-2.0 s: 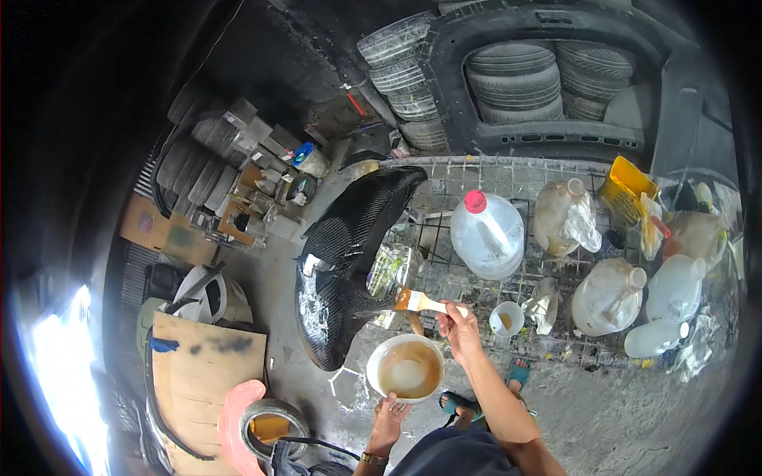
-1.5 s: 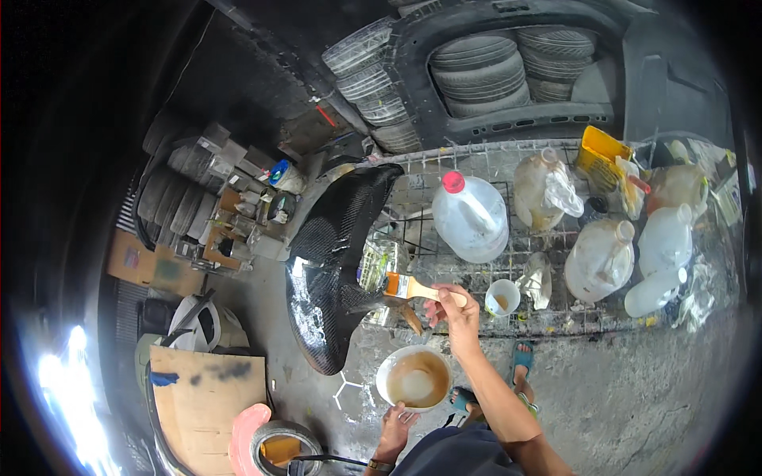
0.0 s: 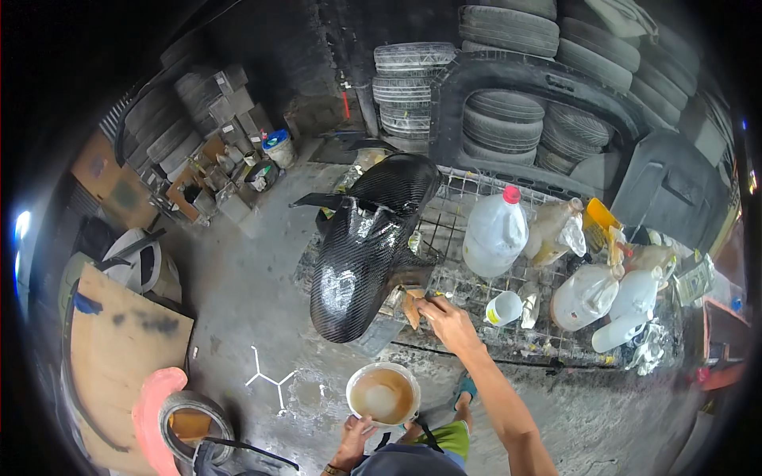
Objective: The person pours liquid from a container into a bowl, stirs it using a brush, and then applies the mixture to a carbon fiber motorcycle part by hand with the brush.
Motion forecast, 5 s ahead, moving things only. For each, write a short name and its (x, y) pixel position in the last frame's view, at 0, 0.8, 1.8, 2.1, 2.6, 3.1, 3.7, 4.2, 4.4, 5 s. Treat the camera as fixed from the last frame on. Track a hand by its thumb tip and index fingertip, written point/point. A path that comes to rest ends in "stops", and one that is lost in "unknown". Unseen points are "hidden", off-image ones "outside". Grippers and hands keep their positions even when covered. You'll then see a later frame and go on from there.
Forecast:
white plastic bowl of resin: (383, 394) (380, 404) (391, 397) (396, 395) (409, 379) (407, 372) (412, 344) (411, 350) stops
wooden paintbrush with orange bristles: (419, 296) (417, 306) (440, 304) (437, 297) (445, 297) (423, 281) (453, 284) (443, 257) (452, 230) (444, 220)
left hand: (368, 418)/(363, 423) (364, 427)/(363, 422) (373, 422)/(373, 416) (378, 418)/(377, 415) (394, 404)/(392, 408) (396, 395)/(394, 398) (398, 375)/(397, 371) (405, 381)/(401, 376) stops
right hand: (431, 317)/(421, 304) (428, 335)/(420, 320) (446, 330)/(443, 315) (444, 316)/(442, 310) (453, 314)/(447, 301) (439, 300)/(430, 284) (469, 272)/(462, 277) (458, 257)/(447, 254) (462, 231)/(453, 231) (442, 226)/(445, 230)

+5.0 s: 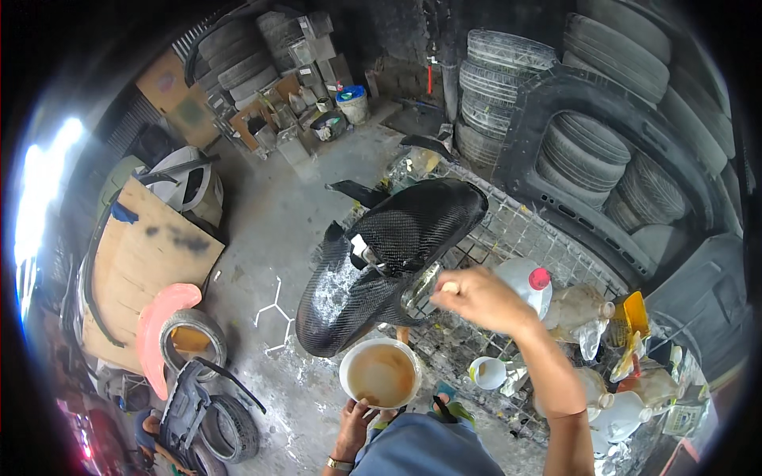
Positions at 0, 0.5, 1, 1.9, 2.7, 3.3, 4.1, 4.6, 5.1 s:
white plastic bowl of resin: (380, 374) (380, 373) (378, 373) (395, 374) (393, 377) (415, 373) (411, 366) (401, 373) (400, 374)
wooden paintbrush with orange bristles: (444, 289) (450, 292) (448, 279) (423, 377) (419, 306) (449, 373) (473, 244) (434, 300) (479, 248)
left hand: (364, 401)/(366, 393) (363, 400)/(367, 393) (361, 401)/(365, 394) (376, 404)/(379, 391) (372, 405)/(379, 395) (401, 398)/(399, 391) (386, 397)/(389, 386) (377, 398)/(382, 387) (374, 399)/(381, 391)
right hand: (437, 298)/(443, 299) (459, 277)/(460, 288) (459, 284)/(453, 278) (427, 379)/(424, 372) (428, 317)/(425, 308) (464, 372)/(459, 366) (492, 251)/(484, 247) (452, 313)/(446, 302) (476, 265)/(477, 256)

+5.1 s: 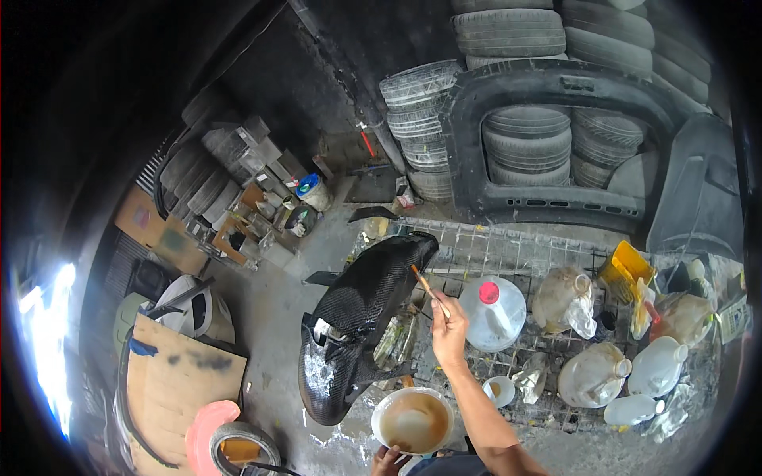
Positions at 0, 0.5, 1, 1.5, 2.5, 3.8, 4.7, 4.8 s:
white plastic bowl of resin: (412, 421) (412, 420) (411, 422) (414, 416) (409, 415) (396, 417) (379, 426) (378, 426)
wooden paintbrush with orange bristles: (429, 289) (420, 282) (425, 283) (424, 406) (344, 366) (341, 348) (317, 360) (335, 387)
left hand: (394, 448)/(401, 441) (393, 448)/(401, 440) (392, 451)/(401, 442) (402, 443)/(405, 436) (398, 442)/(403, 433) (387, 442)/(394, 432) (369, 446)/(377, 438) (367, 446)/(375, 438)
right hand: (431, 305)/(431, 297) (431, 292)/(428, 287) (431, 289)/(432, 283) (440, 406)/(437, 399) (379, 390)/(356, 381) (353, 342)/(356, 341) (330, 377)/(330, 369) (350, 410)/(343, 400)

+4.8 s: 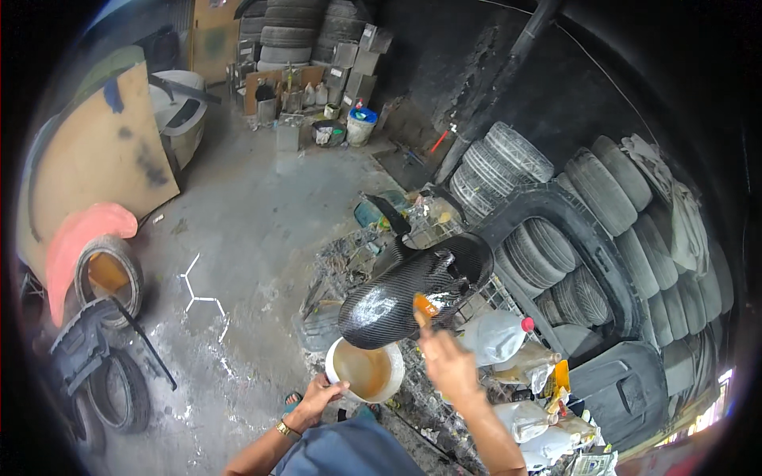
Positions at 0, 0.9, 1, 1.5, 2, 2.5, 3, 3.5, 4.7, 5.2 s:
white plastic bowl of resin: (364, 369) (356, 369) (356, 369) (346, 373) (352, 372) (345, 364) (348, 364) (337, 360) (335, 345) (341, 344)
wooden paintbrush with orange bristles: (425, 317) (391, 344) (376, 360) (370, 373) (446, 336) (358, 352) (453, 298) (337, 367) (367, 334) (449, 274)
left hand: (346, 383)/(344, 379) (339, 385)/(335, 377) (338, 385)/(334, 377) (327, 390)/(325, 382) (336, 388)/(330, 380) (333, 384)/(327, 379) (330, 380)/(326, 376) (321, 377)/(317, 369) (322, 363)/(316, 354) (322, 360)/(318, 352)
right hand: (425, 344)/(427, 332) (389, 377)/(392, 361) (377, 389)/(378, 373) (378, 378)/(374, 370) (452, 351)/(458, 338) (354, 379)/(359, 367) (460, 309)/(459, 304) (339, 386)/(341, 378) (366, 363)/(364, 352) (465, 266)/(461, 272)

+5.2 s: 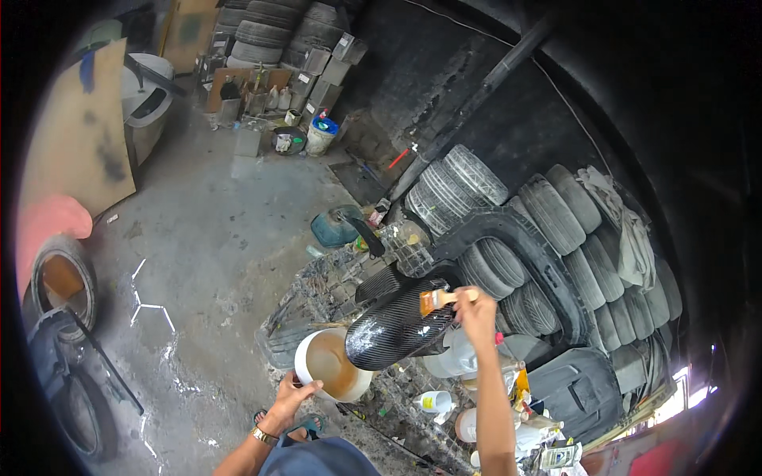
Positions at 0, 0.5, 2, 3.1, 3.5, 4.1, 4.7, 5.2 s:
white plastic bowl of resin: (333, 365) (323, 357) (318, 363) (313, 347) (304, 341) (316, 332) (323, 341) (323, 344)
wooden paintbrush with orange bristles: (443, 299) (336, 357) (358, 381) (375, 352) (312, 352) (386, 324) (330, 346) (425, 284)
left hand: (320, 382)/(309, 374) (311, 377)/(301, 370) (297, 369)/(292, 363) (289, 351)/(283, 347) (279, 342)/(279, 327) (291, 332)/(292, 322) (300, 337)/(302, 336) (300, 337)/(301, 338)
right hand: (458, 292)/(453, 297) (333, 383)/(335, 377) (359, 404)/(361, 396) (354, 378)/(366, 368) (300, 371)/(310, 365) (405, 329)/(396, 336) (301, 367)/(309, 355) (429, 292)/(427, 293)

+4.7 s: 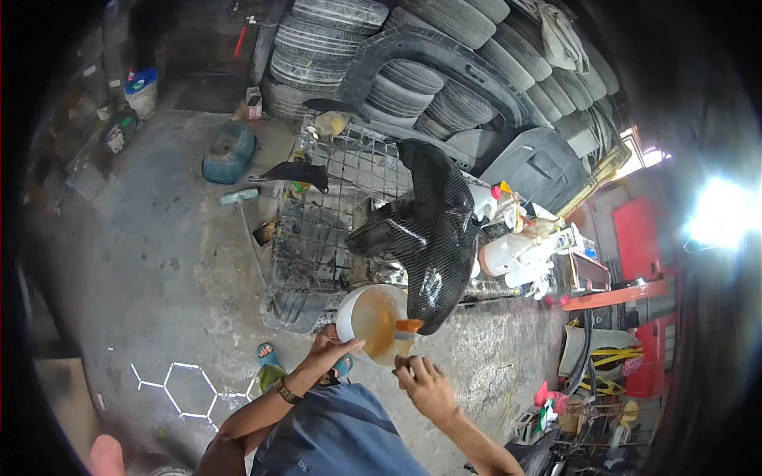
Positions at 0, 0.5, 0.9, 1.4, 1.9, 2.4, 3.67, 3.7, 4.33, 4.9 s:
white plastic bowl of resin: (375, 324) (377, 326) (373, 324) (369, 318) (358, 309) (353, 305) (347, 306) (346, 306) (347, 299) (335, 303)
wooden paintbrush with orange bristles: (405, 339) (462, 233) (420, 331) (473, 219) (477, 246) (466, 267) (446, 243) (444, 250) (360, 321) (454, 250)
left hand: (361, 345)/(351, 334) (359, 343)/(353, 336) (354, 345)/(350, 335) (351, 338)/(339, 329) (334, 321)/(330, 312) (325, 311)/(330, 303) (318, 310)/(326, 301) (318, 310)/(327, 301) (317, 315)/(320, 290) (305, 312)/(313, 301)
right hand: (406, 377)/(403, 365) (474, 242)/(475, 246) (422, 373)/(417, 359) (490, 226)/(487, 227) (479, 284)/(481, 267) (468, 285)/(470, 278) (438, 282)/(443, 252) (437, 291)/(441, 263) (387, 328)/(380, 329) (449, 280)/(455, 267)

